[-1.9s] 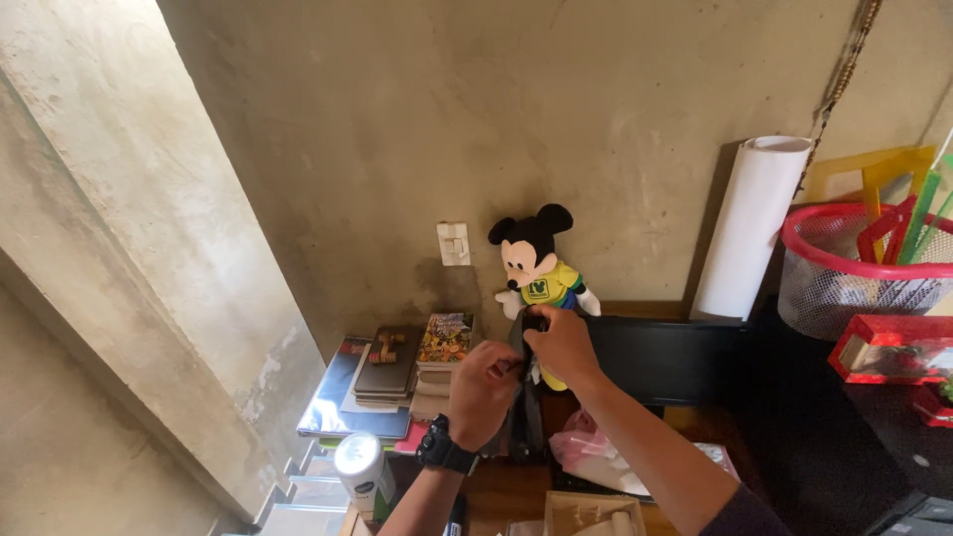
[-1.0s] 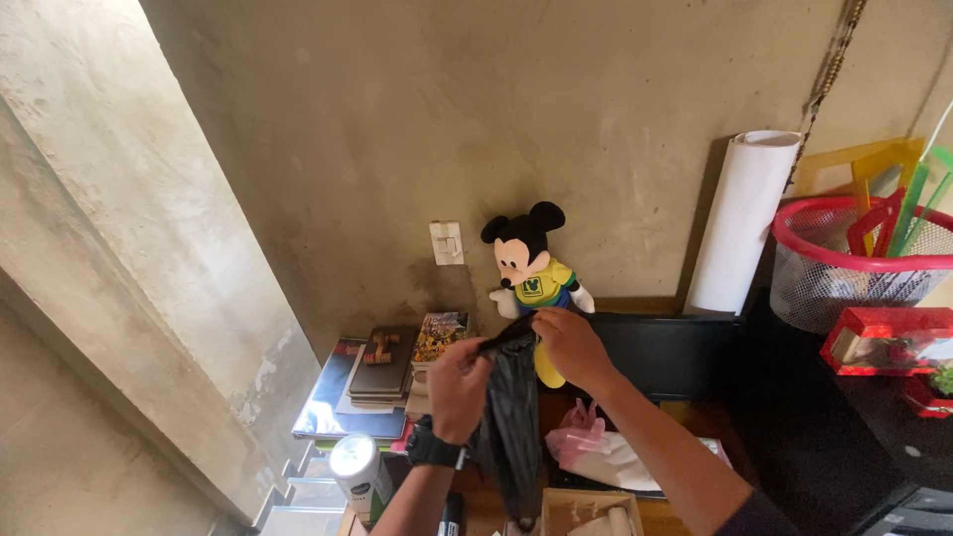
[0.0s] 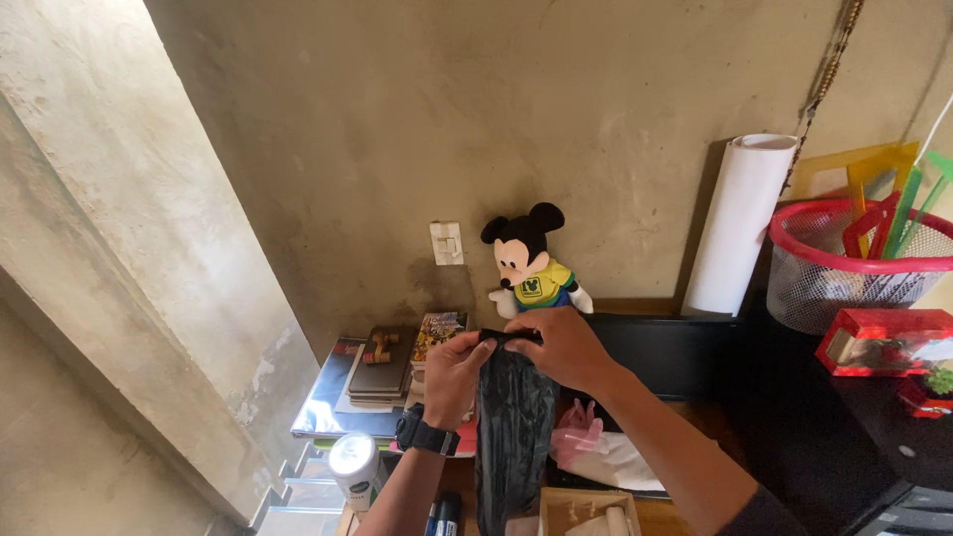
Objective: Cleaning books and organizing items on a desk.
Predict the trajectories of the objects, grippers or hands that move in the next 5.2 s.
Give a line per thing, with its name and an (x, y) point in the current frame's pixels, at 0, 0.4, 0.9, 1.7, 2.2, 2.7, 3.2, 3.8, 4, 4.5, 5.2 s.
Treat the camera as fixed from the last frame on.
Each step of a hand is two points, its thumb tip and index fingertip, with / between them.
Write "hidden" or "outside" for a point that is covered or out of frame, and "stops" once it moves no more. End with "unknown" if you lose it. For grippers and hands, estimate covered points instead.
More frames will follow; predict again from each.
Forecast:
black plastic bag: (514, 424) (519, 421) (536, 397) (545, 422) (526, 405) (531, 433) (517, 393) (509, 396) (511, 397) (530, 332) (522, 378)
left hand: (495, 342)/(498, 335) (511, 395)/(507, 394) (511, 472)/(500, 468) (509, 417)/(503, 373) (510, 326)/(503, 332) (534, 347)/(531, 333) (507, 298)/(501, 299) (509, 316)/(504, 310) (515, 311)/(503, 307) (523, 458)/(516, 469) (433, 446)/(451, 416)
right hand: (507, 341)/(502, 326) (510, 329)/(507, 318) (535, 304)/(534, 296) (526, 335)/(525, 328) (528, 350)/(544, 297) (518, 368)/(526, 367) (551, 428)/(557, 433) (533, 419)/(524, 387) (513, 372)/(532, 378) (553, 308)/(553, 301) (624, 355)/(629, 344)

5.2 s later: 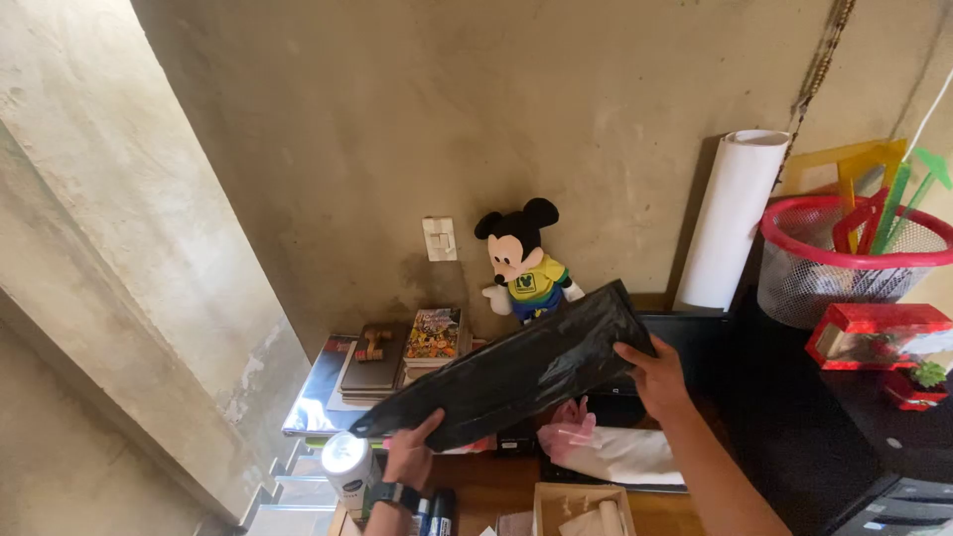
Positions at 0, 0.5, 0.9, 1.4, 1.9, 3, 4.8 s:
black plastic bag: (514, 372) (493, 393) (489, 399) (483, 405) (465, 398) (456, 395) (505, 418)
left hand: (425, 441)/(444, 411) (411, 404)/(408, 396) (395, 408)/(398, 401) (389, 411)/(392, 406) (375, 386)/(382, 376) (387, 339)/(394, 331) (474, 405)/(482, 417)
right hand: (614, 348)/(619, 337) (606, 365)/(604, 368) (631, 383)/(603, 368) (617, 361)/(610, 377) (594, 415)/(603, 401) (555, 484)/(528, 472) (538, 367)/(496, 421)

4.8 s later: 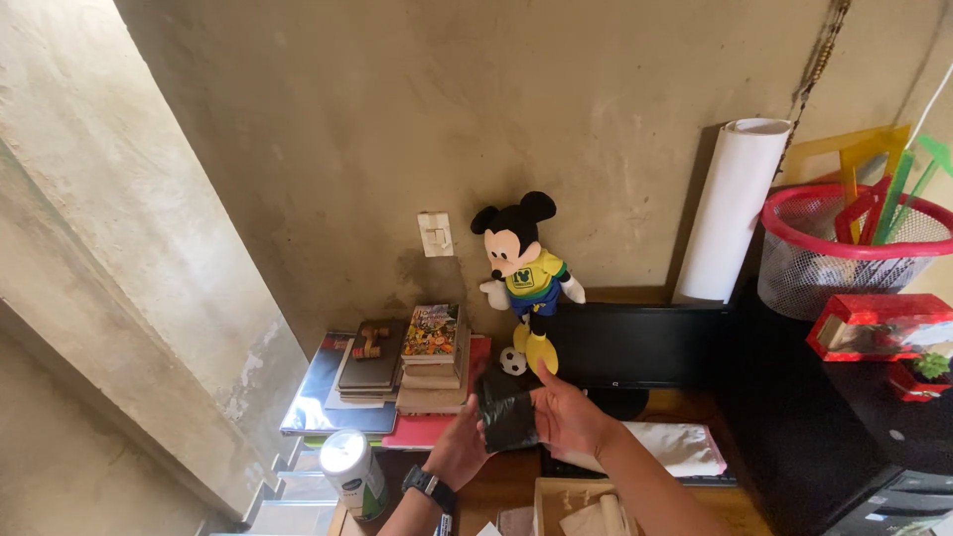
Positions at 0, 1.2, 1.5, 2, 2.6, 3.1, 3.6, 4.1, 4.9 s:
black plastic bag: (506, 412) (516, 439) (530, 421) (524, 412) (504, 420) (499, 424) (502, 438) (498, 438) (518, 399)
left hand: (475, 399)/(483, 412) (492, 403)/(533, 426) (526, 421)/(507, 433) (532, 450)/(528, 438) (500, 426)/(500, 410) (467, 382)/(503, 388) (523, 404)/(505, 375) (488, 389)/(495, 390) (495, 443)/(512, 418)
right hand: (540, 362)/(497, 416) (541, 360)/(517, 410) (531, 373)/(522, 373) (551, 340)/(519, 348) (549, 350)/(506, 401) (531, 363)/(498, 426) (530, 369)/(523, 438) (527, 376)/(492, 451) (520, 387)/(548, 392)

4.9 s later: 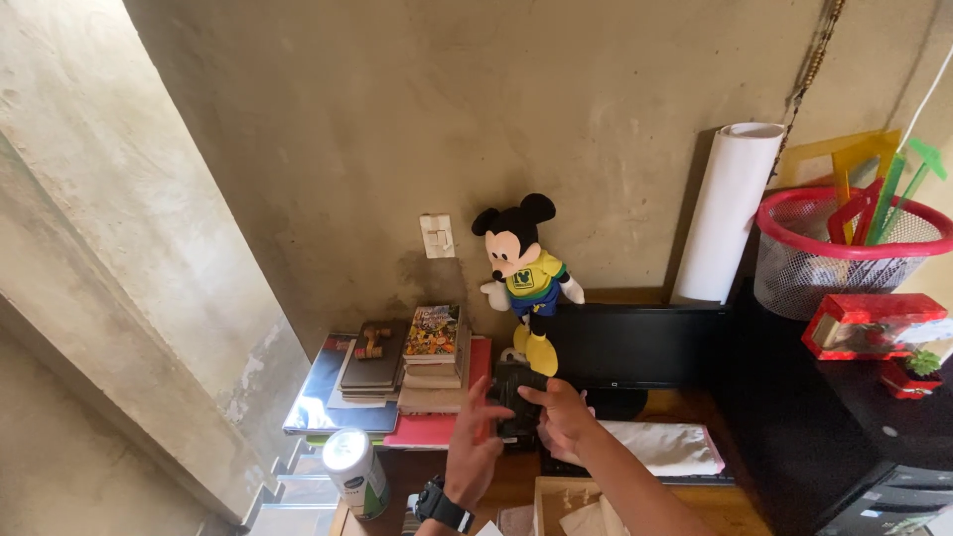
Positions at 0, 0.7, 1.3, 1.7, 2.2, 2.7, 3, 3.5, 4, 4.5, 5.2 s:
black plastic bag: (517, 400) (509, 388) (511, 389) (514, 385) (518, 392) (515, 399) (515, 420) (519, 419) (516, 413) (523, 412) (522, 418)
left hand: (494, 445)/(511, 419) (524, 417)/(511, 414) (509, 407)/(506, 397) (500, 407)/(492, 412) (503, 404)/(497, 405) (510, 408)/(509, 398) (506, 410)/(512, 420) (498, 407)/(513, 417) (495, 405)/(513, 412) (518, 418)/(511, 401) (519, 426)/(508, 399)
right hand: (519, 389)/(547, 393) (515, 390)/(520, 380) (511, 398)/(506, 383) (520, 392)/(514, 376) (524, 398)/(519, 379) (519, 406)/(511, 394) (517, 423)/(514, 420) (519, 424)/(525, 428) (522, 430)/(532, 387) (527, 430)/(532, 401) (526, 434)/(532, 424)

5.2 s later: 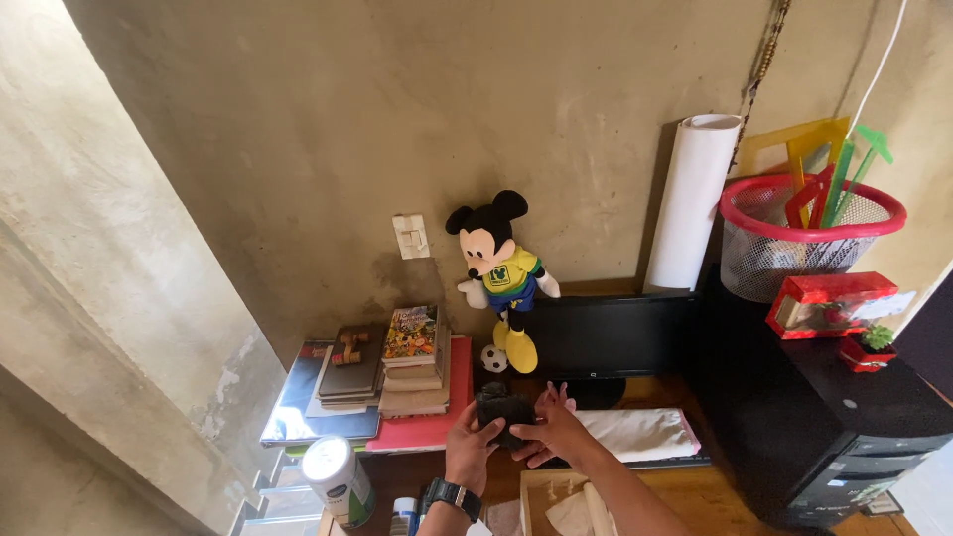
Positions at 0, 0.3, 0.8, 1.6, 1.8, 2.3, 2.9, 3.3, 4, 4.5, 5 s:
black plastic bag: (505, 414) (508, 416) (512, 425) (519, 429) (526, 432) (529, 445) (523, 468) (520, 479) (520, 477) (507, 463) (515, 453)
small roll of white paper towel: (578, 511) (578, 511) (578, 511) (578, 511) (578, 511) (578, 511) (578, 511) (578, 511) (553, 497) (543, 496) (566, 442)
left hand: (502, 421)/(490, 396) (507, 420)/(496, 400) (504, 411)/(506, 402) (512, 414)/(512, 401) (519, 419)/(524, 418) (528, 444)/(526, 437) (521, 464)/(519, 463) (513, 474)/(509, 469) (515, 472)/(512, 469) (502, 459)/(498, 459) (508, 452)/(502, 454)
right hand: (510, 429)/(515, 419) (513, 431)/(520, 408) (518, 443)/(521, 414) (528, 443)/(527, 414) (535, 446)/(532, 416) (541, 460)/(542, 431) (546, 467)/(540, 453) (553, 491)/(561, 476) (564, 496)/(564, 470) (544, 484)/(560, 468) (571, 434)/(587, 432)

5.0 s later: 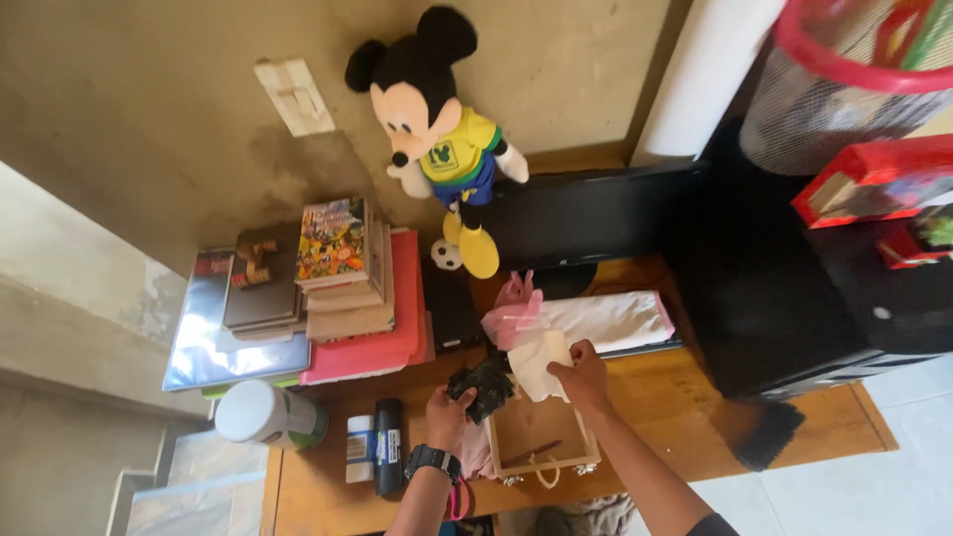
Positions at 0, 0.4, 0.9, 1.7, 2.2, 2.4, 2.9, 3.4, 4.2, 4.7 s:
black plastic bag: (482, 386) (528, 384) (553, 426) (553, 404) (559, 399) (558, 405) (554, 396) (553, 390) (549, 410) (549, 410)
small roll of white paper towel: (542, 365) (580, 361) (605, 374) (610, 384) (607, 379) (608, 378) (610, 378) (610, 377) (580, 368) (506, 369)
left hand: (473, 388)/(466, 388) (523, 387)/(515, 389) (522, 436)/(540, 419) (537, 396)/(536, 402) (548, 402)/(534, 419) (539, 419)/(543, 416) (569, 414)/(550, 398) (564, 402)/(553, 392) (540, 372)/(533, 397) (477, 349)/(473, 370)
right hand: (550, 368)/(570, 363) (590, 356)/(616, 356) (617, 365)/(643, 366) (623, 367)/(647, 369) (621, 364)/(643, 366) (622, 365)/(646, 367) (625, 368)/(647, 369) (626, 367)/(649, 368) (599, 356)/(600, 349) (515, 378)/(515, 354)

